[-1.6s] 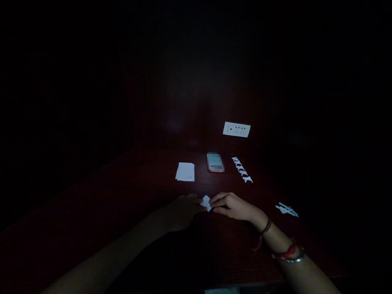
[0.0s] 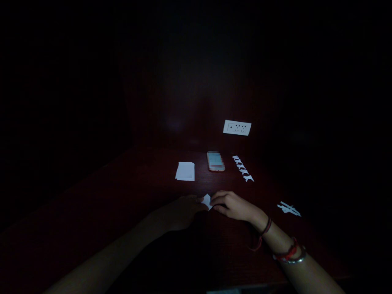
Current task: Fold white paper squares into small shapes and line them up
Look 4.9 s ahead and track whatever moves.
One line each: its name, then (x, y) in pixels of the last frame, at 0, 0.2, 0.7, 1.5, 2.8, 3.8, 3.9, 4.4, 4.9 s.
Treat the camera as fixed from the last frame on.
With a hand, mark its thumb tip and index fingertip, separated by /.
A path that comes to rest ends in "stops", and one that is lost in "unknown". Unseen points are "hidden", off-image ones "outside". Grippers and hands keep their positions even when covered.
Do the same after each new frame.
right hand: (216, 209)/(209, 208) (218, 205)/(212, 205) (216, 201)/(214, 200) (216, 203)/(216, 201) (218, 206)/(213, 210) (220, 207)/(215, 207) (220, 207)/(216, 207) (222, 205)/(219, 207) (219, 207)/(213, 204)

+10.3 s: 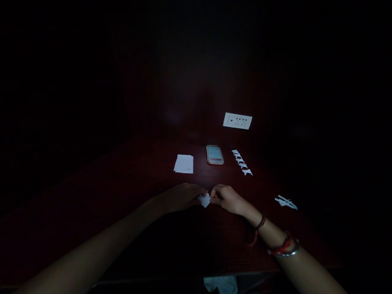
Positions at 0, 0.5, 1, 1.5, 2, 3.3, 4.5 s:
left hand: (202, 202)/(208, 196) (201, 203)/(206, 199) (201, 201)/(203, 202) (202, 205)/(208, 198) (198, 217)/(207, 200) (193, 215)/(205, 202) (189, 205)/(204, 202)
right hand: (211, 201)/(211, 200) (212, 201)/(211, 202) (209, 207)/(207, 201) (212, 200)/(209, 198) (209, 202)/(207, 202) (216, 207)/(206, 208) (220, 199)/(212, 200)

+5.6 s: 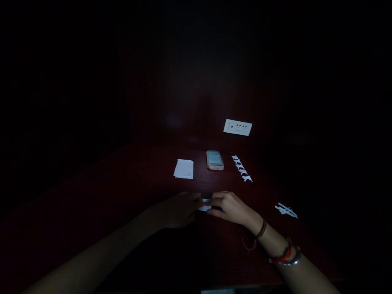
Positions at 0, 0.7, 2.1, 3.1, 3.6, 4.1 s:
right hand: (211, 213)/(207, 207) (213, 208)/(210, 208) (212, 198)/(214, 198) (216, 207)/(208, 205) (218, 208)/(209, 207) (220, 205)/(214, 207)

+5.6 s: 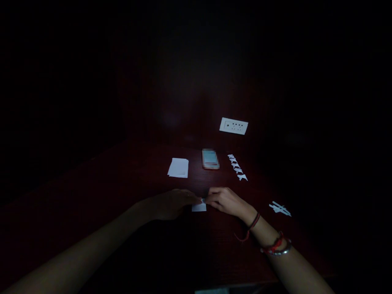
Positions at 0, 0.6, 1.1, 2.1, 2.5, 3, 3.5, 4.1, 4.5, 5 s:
left hand: (180, 207)/(203, 201) (186, 206)/(204, 203) (185, 206)/(204, 203) (186, 206)/(203, 203) (184, 209)/(204, 206) (181, 206)/(205, 204) (184, 209)/(206, 206) (188, 210)/(207, 207) (188, 212)/(207, 206) (191, 212)/(207, 206)
right hand: (210, 203)/(205, 205) (210, 202)/(203, 203) (212, 201)/(208, 205) (212, 201)/(204, 199) (210, 203)/(204, 201) (209, 200)/(208, 201) (210, 199)/(209, 201) (210, 198)/(210, 200) stops

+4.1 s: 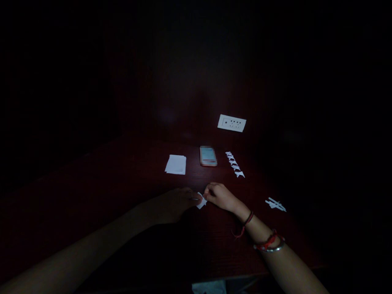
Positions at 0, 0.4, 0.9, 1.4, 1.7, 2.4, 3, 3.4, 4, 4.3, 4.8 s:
small folded white paper: (200, 201) (201, 200) (200, 201) (197, 201) (197, 201) (197, 201) (196, 202) (192, 203) (194, 201) stops
left hand: (184, 207)/(204, 204) (184, 209)/(204, 204) (187, 209)/(203, 204) (182, 206)/(202, 203) (182, 206)/(201, 204) (183, 202)/(202, 201) (181, 202)/(199, 202) (178, 202)/(198, 202) (181, 201)/(198, 204) (180, 202)/(198, 202) (183, 198)/(195, 197)
right hand: (206, 196)/(206, 198) (205, 194)/(206, 196) (207, 194)/(205, 195) (209, 201)/(200, 200) (210, 201)/(204, 201) (210, 201)/(201, 202) (209, 204)/(200, 204) (207, 208)/(196, 205) (207, 206)/(195, 204) (209, 207)/(200, 208) (208, 200)/(199, 197)

